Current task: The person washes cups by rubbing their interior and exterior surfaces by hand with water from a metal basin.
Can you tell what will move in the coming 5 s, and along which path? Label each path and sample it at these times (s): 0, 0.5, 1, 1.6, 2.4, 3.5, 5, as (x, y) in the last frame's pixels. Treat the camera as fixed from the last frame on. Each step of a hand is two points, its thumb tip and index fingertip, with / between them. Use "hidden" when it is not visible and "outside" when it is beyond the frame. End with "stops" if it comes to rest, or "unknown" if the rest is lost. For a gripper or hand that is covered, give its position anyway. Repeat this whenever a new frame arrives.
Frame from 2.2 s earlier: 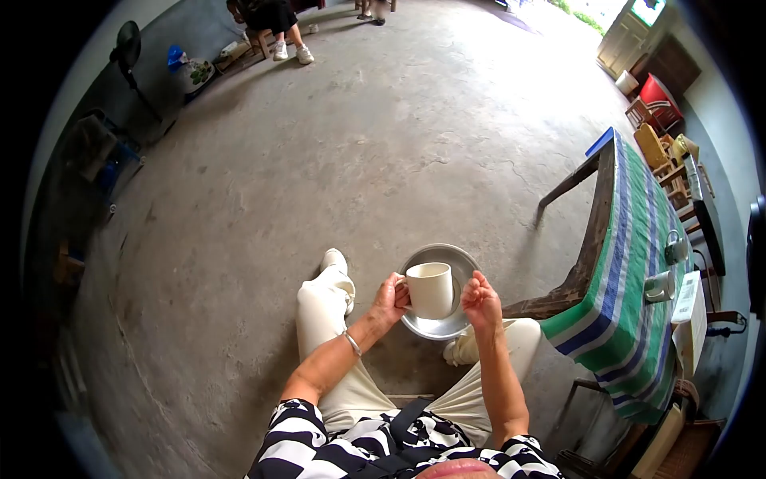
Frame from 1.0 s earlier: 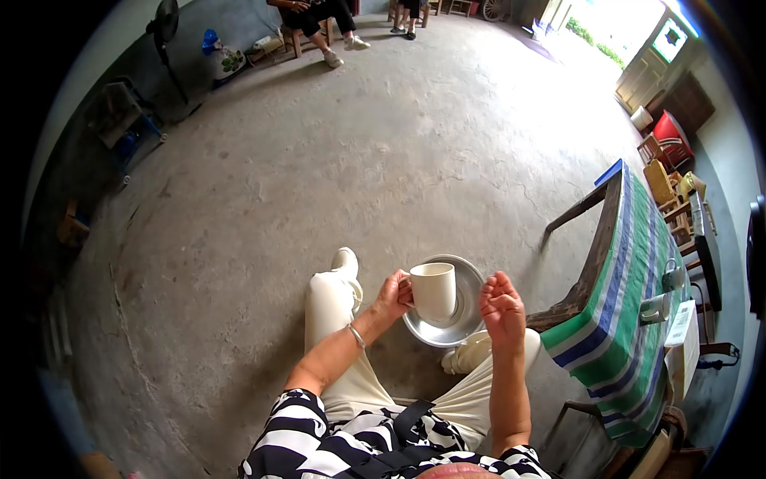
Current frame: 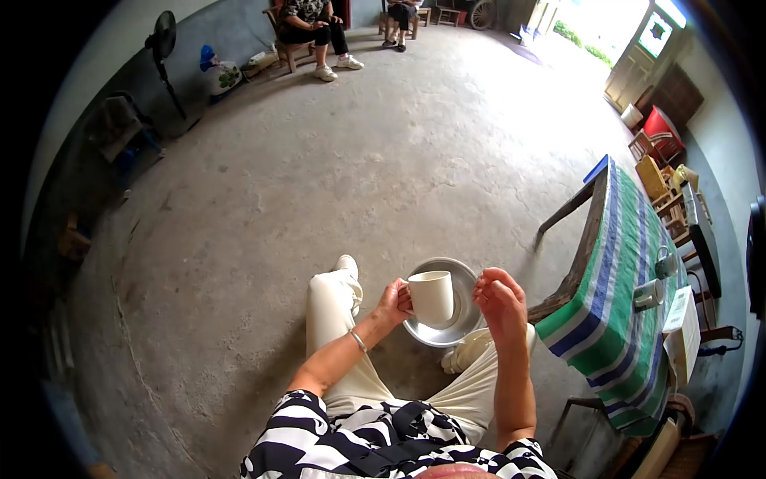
plain white mug: (431, 296) (428, 304) (426, 300) (447, 293) (442, 288) (440, 295) (435, 290)
left hand: (408, 282)/(398, 291) (404, 290)/(395, 300) (403, 290)/(400, 295) (420, 292)/(424, 297) (415, 287)/(416, 294) (417, 290)/(410, 303) (413, 295)/(411, 301)
right hand: (501, 284)/(492, 275) (628, 407)/(573, 356) (468, 300)/(467, 304) (477, 291)/(467, 281) (461, 303)/(447, 295) (470, 306)/(463, 283) (446, 320)/(445, 297)

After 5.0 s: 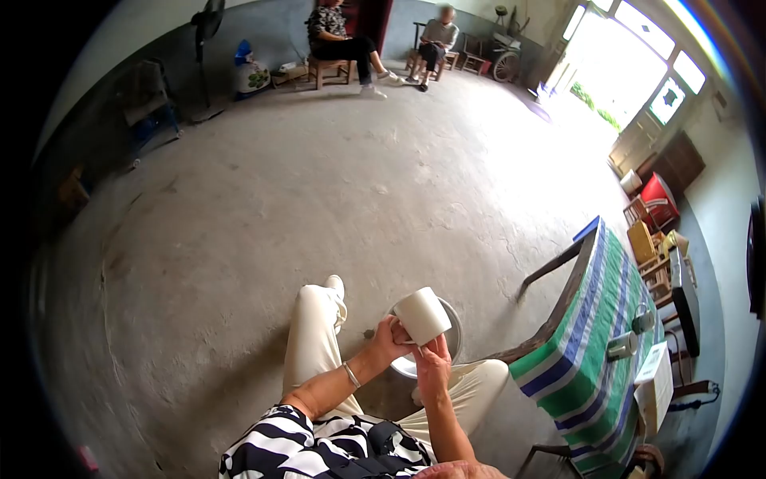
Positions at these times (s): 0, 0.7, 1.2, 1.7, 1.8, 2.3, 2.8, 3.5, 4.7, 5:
plain white mug: (423, 315) (422, 309) (423, 306) (422, 314) (423, 314) (423, 313) (422, 320) (431, 327) (412, 328) (411, 327)
left hand: (402, 318)/(399, 323) (390, 305)/(396, 314) (391, 307)/(407, 308) (389, 312)/(395, 319) (391, 311)/(396, 320) (397, 313)/(399, 320) (398, 317)/(403, 319) (412, 316)/(405, 326) (409, 340)/(396, 343) (413, 339)/(409, 343)
right hand: (429, 343)/(431, 323) (417, 347)/(429, 325) (432, 329)/(427, 319) (441, 332)/(437, 321) (436, 335)/(438, 323) (416, 355)/(436, 326) (426, 350)/(436, 328) (433, 333)/(455, 308) (428, 344)/(441, 325) (426, 347)/(441, 330)

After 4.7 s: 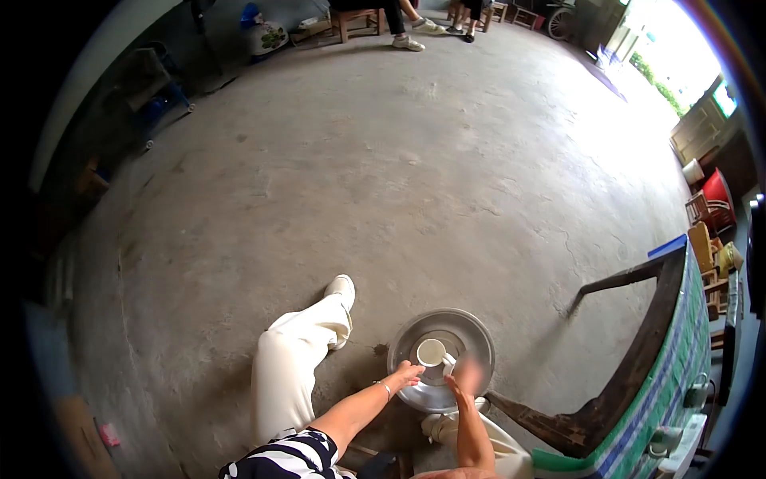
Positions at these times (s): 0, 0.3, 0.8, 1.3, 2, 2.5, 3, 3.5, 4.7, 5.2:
plain white mug: (431, 353) (430, 353) (427, 348) (453, 368) stops
white mug with colorful print: (454, 366) (455, 361) (453, 354) (435, 390) outside outside outside outside outside outside
left hand: (425, 369)/(411, 364) (431, 367)/(427, 368) (428, 359)/(422, 367) (432, 374)/(427, 375) (411, 420)/(405, 407) (406, 441)/(400, 433) (393, 455)/(378, 447) (379, 453)/(402, 440) (398, 458)/(404, 435) (395, 440)/(406, 427)
right hand: (446, 379)/(468, 357) (445, 378)/(467, 359) (441, 373)/(463, 359) (433, 364)/(443, 348) (428, 401)/(449, 379) (420, 427)/(437, 404) (400, 460)/(412, 443) outside (409, 462)/(427, 436) (437, 431)/(435, 416)

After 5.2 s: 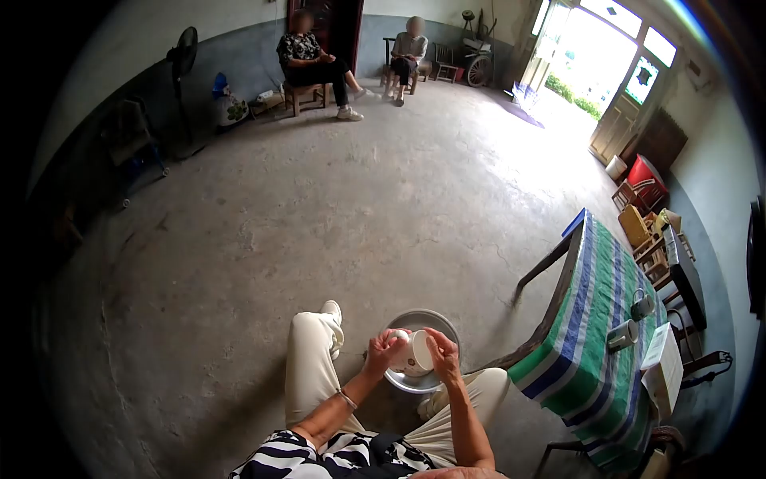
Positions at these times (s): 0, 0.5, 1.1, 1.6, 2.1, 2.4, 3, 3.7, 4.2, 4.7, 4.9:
left hand: (405, 340)/(409, 335) (410, 346)/(416, 349) (408, 348)/(412, 339) (411, 357)/(409, 343) (406, 349)/(412, 335) (400, 342)/(405, 331) (393, 338)/(409, 342) (396, 337)/(401, 329) (393, 337)/(411, 344) (406, 355)/(405, 333) (402, 349)/(412, 342)
right hand: (429, 336)/(425, 332) (424, 350)/(426, 349) (424, 365)/(420, 355) (423, 369)/(422, 355) (429, 363)/(427, 354) (434, 355)/(432, 345) (420, 377)/(417, 369) (406, 357)/(403, 349) (415, 378)/(415, 373) (430, 344)/(416, 345) (420, 356)/(416, 352)

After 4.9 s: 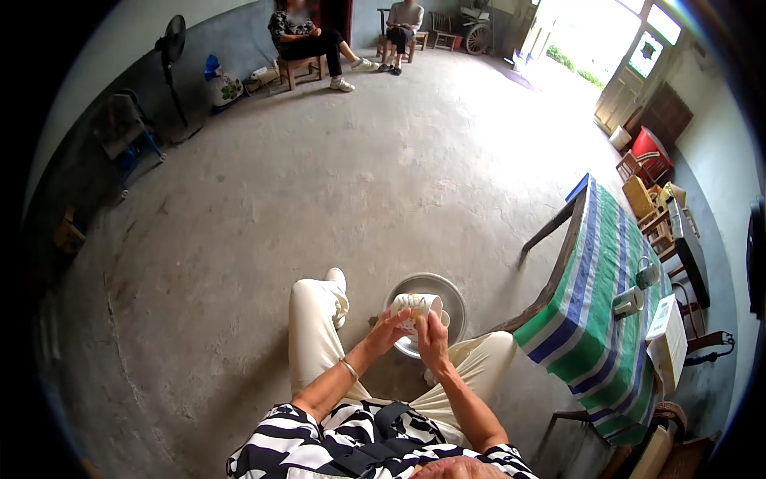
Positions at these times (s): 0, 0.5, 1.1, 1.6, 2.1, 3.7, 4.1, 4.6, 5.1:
white mug with colorful print: (416, 311) (418, 311) (414, 305) (420, 295) (418, 287) (393, 309) (393, 303) (393, 300) (398, 288)
left hand: (406, 310)/(416, 303) (398, 296)/(420, 307) (400, 284)/(417, 293) (409, 276)/(425, 291) (405, 267)/(422, 283) (376, 292)/(399, 297) (372, 288)/(398, 294) (370, 287)/(397, 295) (379, 272)/(401, 283)
right hand: (424, 317)/(420, 313) (418, 332)/(421, 327) (430, 309)/(427, 303) (431, 299)/(430, 292) (436, 288)/(436, 285) unknown

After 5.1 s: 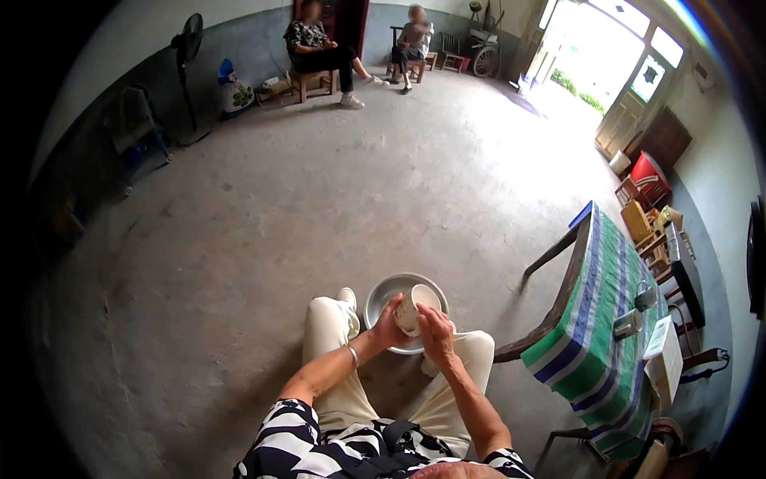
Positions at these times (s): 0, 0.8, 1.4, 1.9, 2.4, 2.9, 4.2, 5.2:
white mug with colorful print: (418, 310) (405, 302) (398, 284) (410, 277) (407, 279) (409, 290) stops
left hand: (398, 294)/(419, 305) (392, 284)/(409, 297) (384, 265)/(399, 275) (397, 269)/(409, 272) (392, 264)/(406, 269) (399, 269)/(411, 285) (394, 271)/(404, 278) (392, 269)/(409, 283)
right hand: (425, 315)/(422, 304) (411, 284)/(409, 275) (415, 282)/(409, 280) (425, 278)/(422, 273) (410, 290)/(407, 277) (421, 276)/(418, 267) (425, 281)/(419, 283) (412, 300)/(406, 292)

